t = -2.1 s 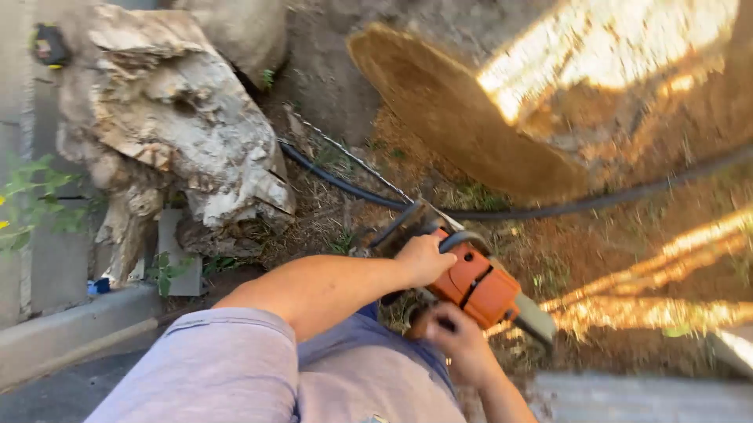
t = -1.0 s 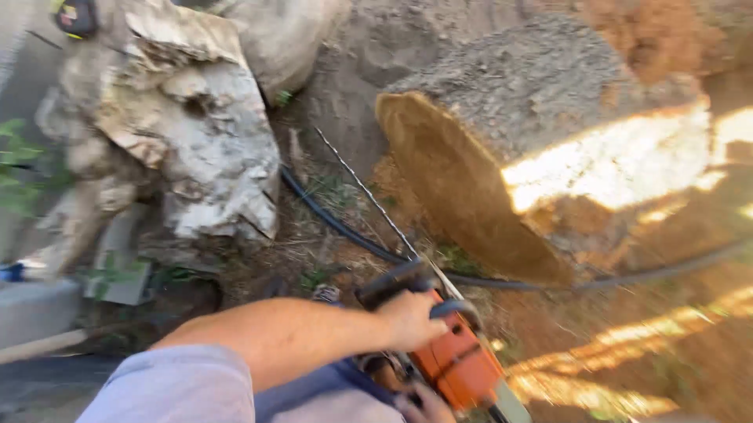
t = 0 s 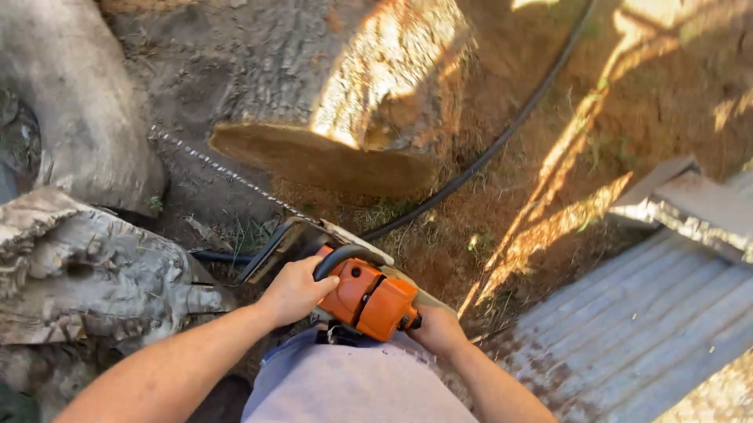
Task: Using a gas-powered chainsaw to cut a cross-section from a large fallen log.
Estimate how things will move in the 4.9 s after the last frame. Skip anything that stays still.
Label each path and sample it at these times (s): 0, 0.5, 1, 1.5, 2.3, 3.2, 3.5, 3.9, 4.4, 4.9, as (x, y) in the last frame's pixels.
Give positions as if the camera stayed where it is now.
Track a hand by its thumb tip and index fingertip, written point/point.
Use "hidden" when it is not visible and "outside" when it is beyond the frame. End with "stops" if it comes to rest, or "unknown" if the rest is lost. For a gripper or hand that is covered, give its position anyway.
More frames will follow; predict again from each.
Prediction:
orange chainsaw: (351, 275) (371, 275) (397, 277) (409, 252) (396, 242) (402, 212) (404, 213) (406, 214) (408, 214) (412, 210)
left hand: (338, 274)/(326, 284) (361, 273)/(349, 284) (403, 282)/(392, 286) (445, 271)/(435, 269) (409, 241)/(402, 235) (417, 207)/(410, 203) (419, 207)/(413, 206) (420, 212)/(415, 207) (424, 213)/(416, 208) (434, 215)/(421, 205)
right hand: (403, 330)/(412, 323) (419, 333)/(421, 320) (429, 336)/(425, 324) (401, 328)/(405, 325) (357, 315)/(359, 317) (368, 276)/(368, 279) (372, 272)/(371, 276) (379, 270)/(376, 274) (385, 266)/(382, 271) (388, 264)/(385, 271)

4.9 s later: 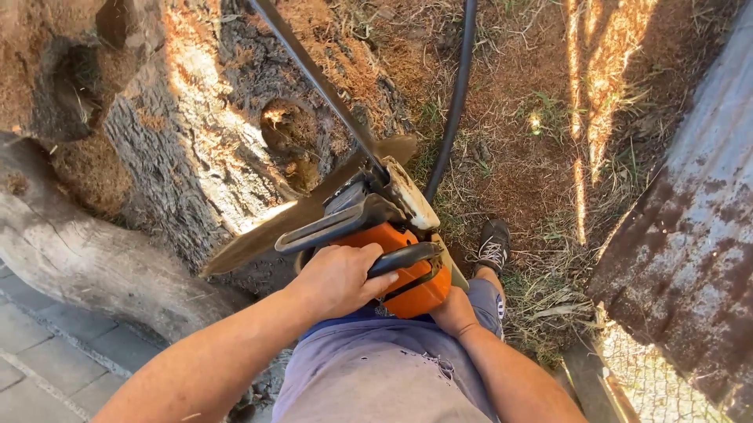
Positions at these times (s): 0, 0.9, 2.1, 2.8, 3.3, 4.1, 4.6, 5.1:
orange chainsaw: (394, 241) (388, 239) (392, 238) (395, 236) (381, 232) (376, 228) (380, 235) (382, 236)
left hand: (393, 278)/(372, 273) (401, 271)/(370, 276) (408, 269)/(374, 272) (410, 258)/(373, 265) (391, 256)/(368, 259) (382, 248)/(356, 251) (387, 245)/(350, 259) (387, 246)/(352, 259)
right hand: (426, 297)/(431, 299) (423, 303)/(429, 305) (427, 305)/(432, 304) (424, 312)/(427, 305) (413, 315)/(422, 307) (411, 320)/(421, 324) (411, 319)/(426, 324) (415, 321)/(428, 324)

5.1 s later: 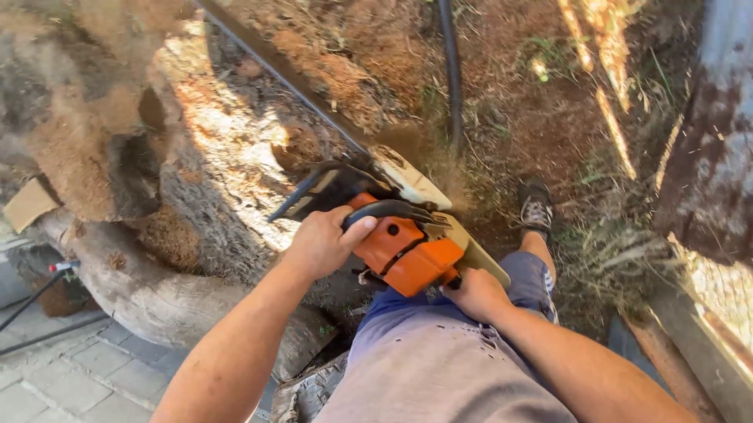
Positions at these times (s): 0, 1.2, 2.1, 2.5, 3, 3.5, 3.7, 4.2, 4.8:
orange chainsaw: (382, 215) (372, 218) (379, 219) (376, 216) (369, 218) (369, 218) (368, 216) (369, 216) (360, 219)
left hand: (375, 218)/(354, 239) (367, 227)/(345, 244) (369, 222)/(348, 239) (368, 227)/(346, 236) (359, 223)/(342, 236) (356, 222)/(342, 235) (355, 222)/(341, 235) (348, 222)/(339, 236) (344, 232)/(328, 239)
right hand: (438, 285)/(455, 287) (428, 291)/(445, 292) (431, 295)/(448, 295) (426, 296)/(447, 294) (421, 298)/(443, 297) (420, 297)/(444, 295) (420, 298)/(442, 296) (420, 301)/(441, 297) (421, 305)/(433, 300)

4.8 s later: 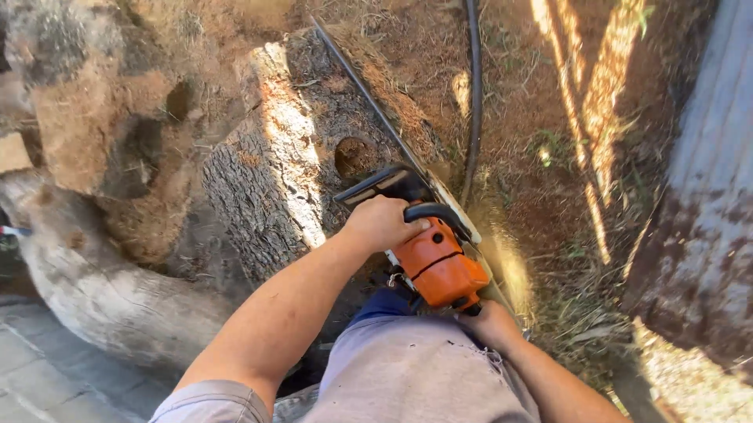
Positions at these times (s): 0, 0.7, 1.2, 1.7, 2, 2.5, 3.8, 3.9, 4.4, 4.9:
orange chainsaw: (426, 223) (411, 230) (430, 227) (438, 229) (443, 230) (448, 240) (448, 245) (446, 241) (444, 235) (447, 229)
left hand: (430, 223)/(406, 230) (425, 228)/(400, 228) (431, 230)/(411, 234) (439, 234)/(423, 238) (442, 239)/(429, 240) (455, 250)/(439, 247) (454, 254)/(439, 246) (452, 250)/(437, 242) (449, 238)/(433, 234) (475, 230)/(438, 228)
right hand: (456, 317)/(464, 316) (449, 324)/(458, 286) (461, 316)/(465, 318) (464, 309)/(478, 301) (467, 309)/(476, 305) (466, 306)/(474, 303) (471, 319)/(476, 320) (471, 317)/(476, 317) (465, 308)/(473, 314) (465, 309)/(474, 317)

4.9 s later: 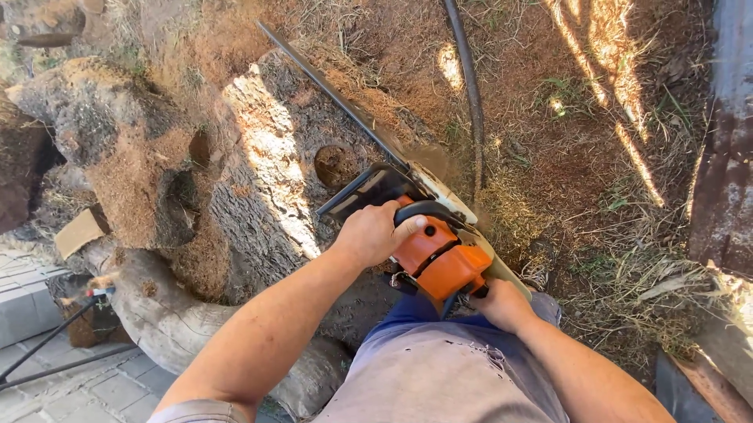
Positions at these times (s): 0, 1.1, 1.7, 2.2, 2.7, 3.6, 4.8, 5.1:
orange chainsaw: (420, 219) (412, 214) (408, 215) (384, 220) (379, 223) (374, 227) stops
left hand: (427, 217)/(401, 222) (414, 203)/(390, 216) (409, 204)/(387, 219) (389, 208)/(372, 224) (368, 213)/(353, 230) (351, 215)/(343, 229) (344, 215)/(334, 233) (345, 214)/(332, 236)
right hand: (465, 295)/(479, 301) (463, 299)/(476, 306) (463, 298)/(475, 309) (444, 314)/(447, 273) (444, 311)/(450, 280) (448, 310)/(458, 310) stops

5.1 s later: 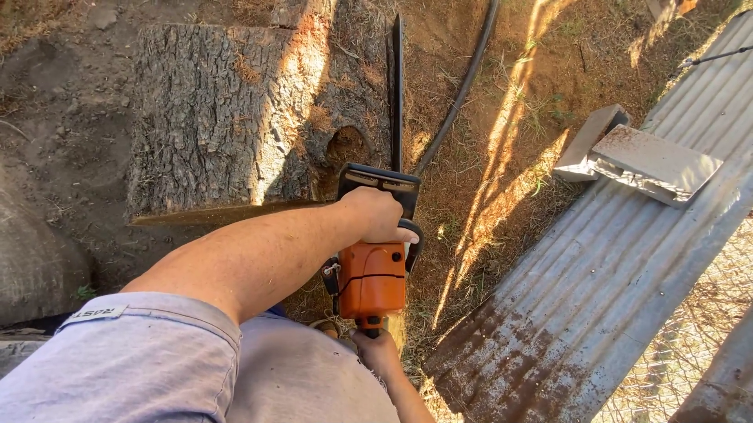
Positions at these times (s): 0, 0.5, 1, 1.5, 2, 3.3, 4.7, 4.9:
orange chainsaw: (375, 241) (376, 241) (376, 239) (379, 236) (382, 237) (400, 236) stops
left hand: (421, 241)/(375, 236) (421, 239)/(379, 232) (420, 238)/(380, 230) (423, 237)/(379, 230) (426, 235)/(379, 227) (439, 238)/(399, 221) (438, 231)/(399, 217) (436, 229)/(399, 215)
right hand: (350, 334)/(361, 343) (351, 333)/(359, 340) (351, 333)/(361, 339) (351, 331)/(359, 338) (355, 330)/(367, 313) (364, 332)/(364, 341) stops

